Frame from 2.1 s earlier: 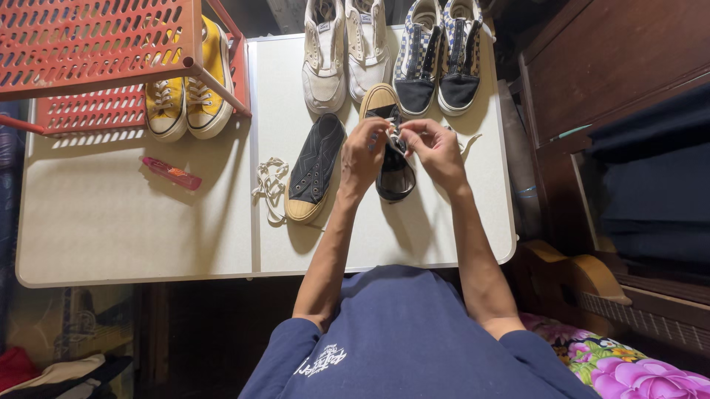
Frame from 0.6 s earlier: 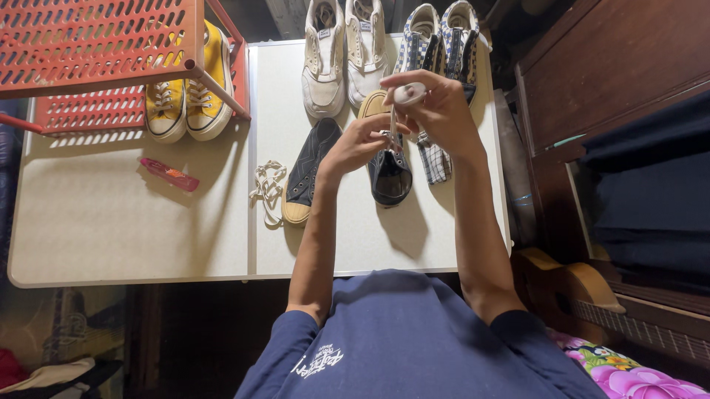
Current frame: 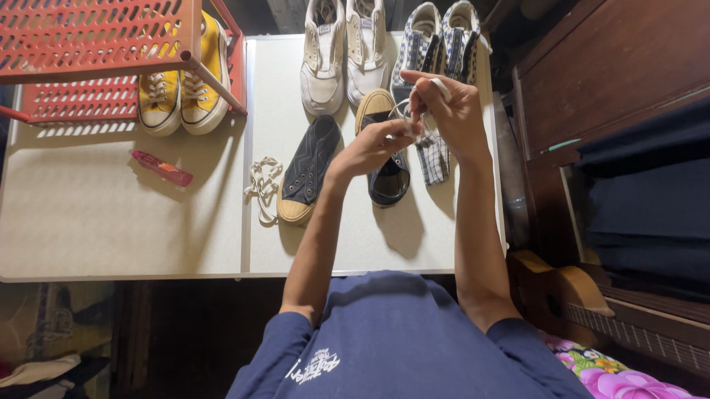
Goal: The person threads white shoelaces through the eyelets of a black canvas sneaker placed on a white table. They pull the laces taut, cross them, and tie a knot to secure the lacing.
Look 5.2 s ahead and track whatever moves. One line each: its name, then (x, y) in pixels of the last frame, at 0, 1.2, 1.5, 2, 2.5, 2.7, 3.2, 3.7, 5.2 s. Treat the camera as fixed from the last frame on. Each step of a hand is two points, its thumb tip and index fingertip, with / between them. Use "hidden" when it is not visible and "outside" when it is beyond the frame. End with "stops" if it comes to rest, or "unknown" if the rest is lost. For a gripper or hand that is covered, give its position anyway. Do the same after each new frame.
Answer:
black canvas sneaker with tan toe cap: (384, 153) (384, 153) (384, 153) (384, 153) (381, 150) (383, 150) (381, 119) (379, 105) (375, 110)
white shoelace: (406, 117) (384, 138) (382, 140) (384, 144) (386, 144) (387, 143) (383, 122) (384, 110) (368, 117)
left hand: (411, 141)/(420, 128) (364, 90)/(377, 87) (272, 96)/(282, 88) (359, 134)/(353, 115) (379, 167)/(375, 141) (380, 170)/(375, 144) (372, 147)/(369, 131) (379, 133)/(369, 117) (346, 111)/(355, 109)
right hand: (422, 88)/(409, 77) (492, 59)/(451, 50) (526, 81)/(486, 87) (402, 159)/(406, 148) (400, 160)/(404, 155) (395, 179)/(404, 150) (399, 148)/(403, 137) (392, 137)/(399, 123) (372, 126)/(375, 112)

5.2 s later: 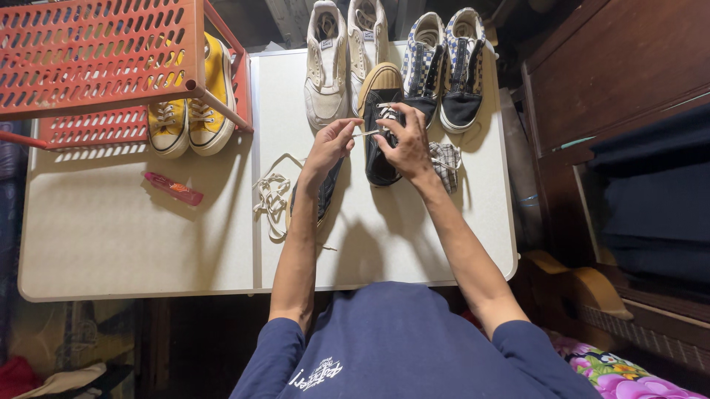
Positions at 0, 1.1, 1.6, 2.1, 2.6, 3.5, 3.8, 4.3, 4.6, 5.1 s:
black canvas sneaker with tan toe cap: (382, 124) (368, 124) (363, 122) (361, 121) (369, 121) (383, 125) stops
white shoelace: (375, 130) (357, 129) (345, 127) (336, 128) (342, 137) (384, 127) (390, 125) stops
left hand: (352, 125)/(361, 122) (336, 136)/(345, 139) (322, 135)/(331, 138) (320, 134)/(326, 135) (341, 140)/(331, 138) (322, 138)/(302, 137) (380, 156)/(351, 127) (389, 151)/(387, 128) (389, 138)/(391, 133) (388, 137)/(389, 133)
right hand: (379, 138)/(381, 125) (364, 132)/(361, 118) (350, 130)/(349, 120) (340, 130)/(340, 121) (343, 140)/(341, 131) (401, 127)/(401, 117) (415, 138)/(416, 123) (410, 137)/(412, 131) stops

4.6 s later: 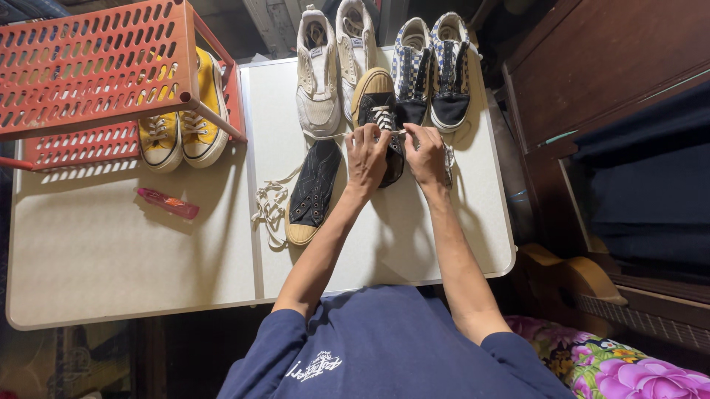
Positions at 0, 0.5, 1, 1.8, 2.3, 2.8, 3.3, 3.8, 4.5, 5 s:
left hand: (384, 139)/(386, 133) (383, 138)/(384, 134) (392, 146)/(393, 139) (390, 138)/(389, 124) (392, 133)/(391, 140) (389, 123)/(395, 135) (397, 126)/(400, 120) (391, 125)/(391, 114) (389, 122)/(387, 111) (392, 126)/(381, 110)

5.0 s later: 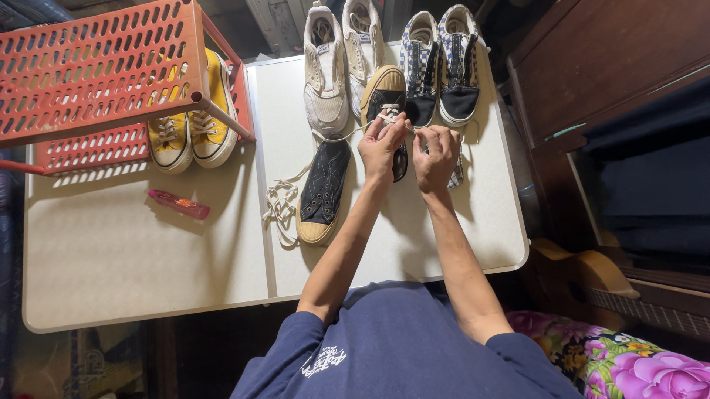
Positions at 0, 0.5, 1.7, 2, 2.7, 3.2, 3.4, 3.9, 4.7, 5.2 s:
left hand: (397, 124)/(386, 108) (402, 127)/(375, 106) (392, 127)/(378, 93) (393, 127)/(369, 90) (393, 112)/(390, 97) (397, 116)/(389, 92) (397, 116)/(389, 92) (394, 114)/(389, 92) (377, 111)/(383, 84) (376, 113)/(378, 80)
right hand: (416, 134)/(420, 129) (418, 132)/(423, 131) (410, 136)/(414, 126) (409, 144)/(406, 139) (413, 144)/(413, 135) (410, 143)/(406, 132) (406, 146)/(407, 138) (420, 147)/(417, 137) (421, 134)/(428, 134) (419, 143)/(422, 133)

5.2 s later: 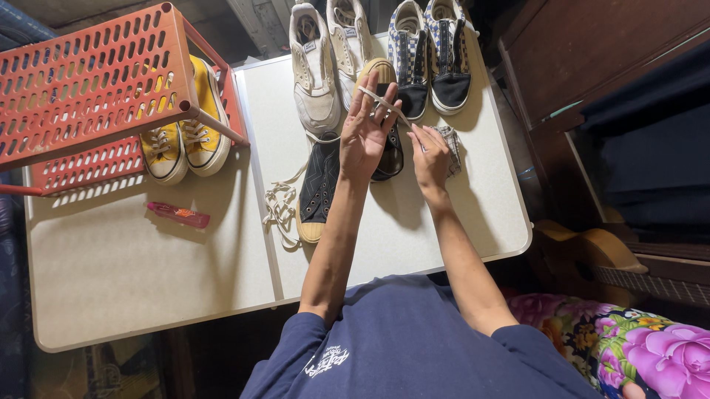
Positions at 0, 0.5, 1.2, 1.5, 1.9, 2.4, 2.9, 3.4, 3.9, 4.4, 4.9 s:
left hand: (364, 107)/(365, 74) (361, 109)/(349, 72) (360, 95)/(369, 63) (361, 93)/(366, 61) (358, 95)/(358, 59) (367, 102)/(349, 62) (375, 114)/(337, 68) (381, 116)/(343, 65) stops
right hand: (412, 135)/(414, 125) (419, 134)/(425, 126) (413, 134)/(414, 123) (413, 126)/(413, 121) (408, 125)/(415, 121) (409, 120)/(415, 116) (403, 125)/(406, 115) (393, 143)/(412, 116) (407, 139)/(411, 127) stops

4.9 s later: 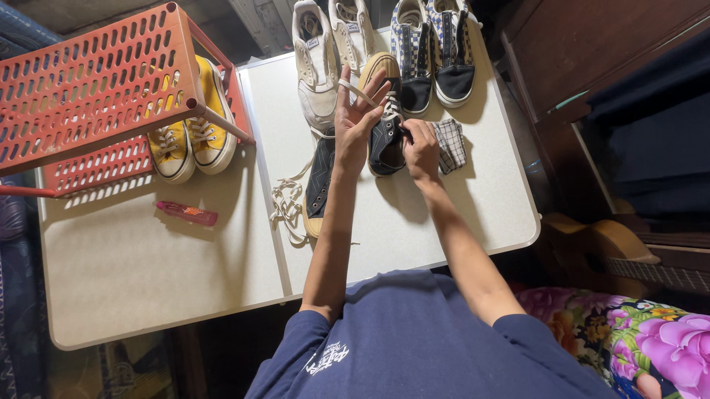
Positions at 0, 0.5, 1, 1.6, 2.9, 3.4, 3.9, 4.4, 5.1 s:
black canvas sneaker with tan toe cap: (385, 115) (384, 115) (385, 116) (383, 116) (382, 124) (382, 125) (385, 123) (394, 130) (392, 104)
white shoelace: (384, 109) (383, 108) (386, 109) (387, 111) (388, 121) (388, 129) (393, 137) (397, 125) (400, 103)
left hand: (380, 108)/(346, 64) (371, 103)/(337, 60) (368, 105)/(334, 64) (369, 101)/(344, 65) (386, 156)/(371, 130) (374, 146)/(364, 131) (373, 141)/(364, 130) (389, 147)/(380, 138) (390, 127)/(378, 121)
right hand: (407, 133)/(404, 124) (405, 130)/(404, 124) (406, 133)/(399, 125) (392, 131)/(394, 120) (388, 160)/(398, 154) (382, 168)/(381, 166) (403, 204)/(406, 202) (422, 151)/(429, 146) (424, 123)/(422, 111)

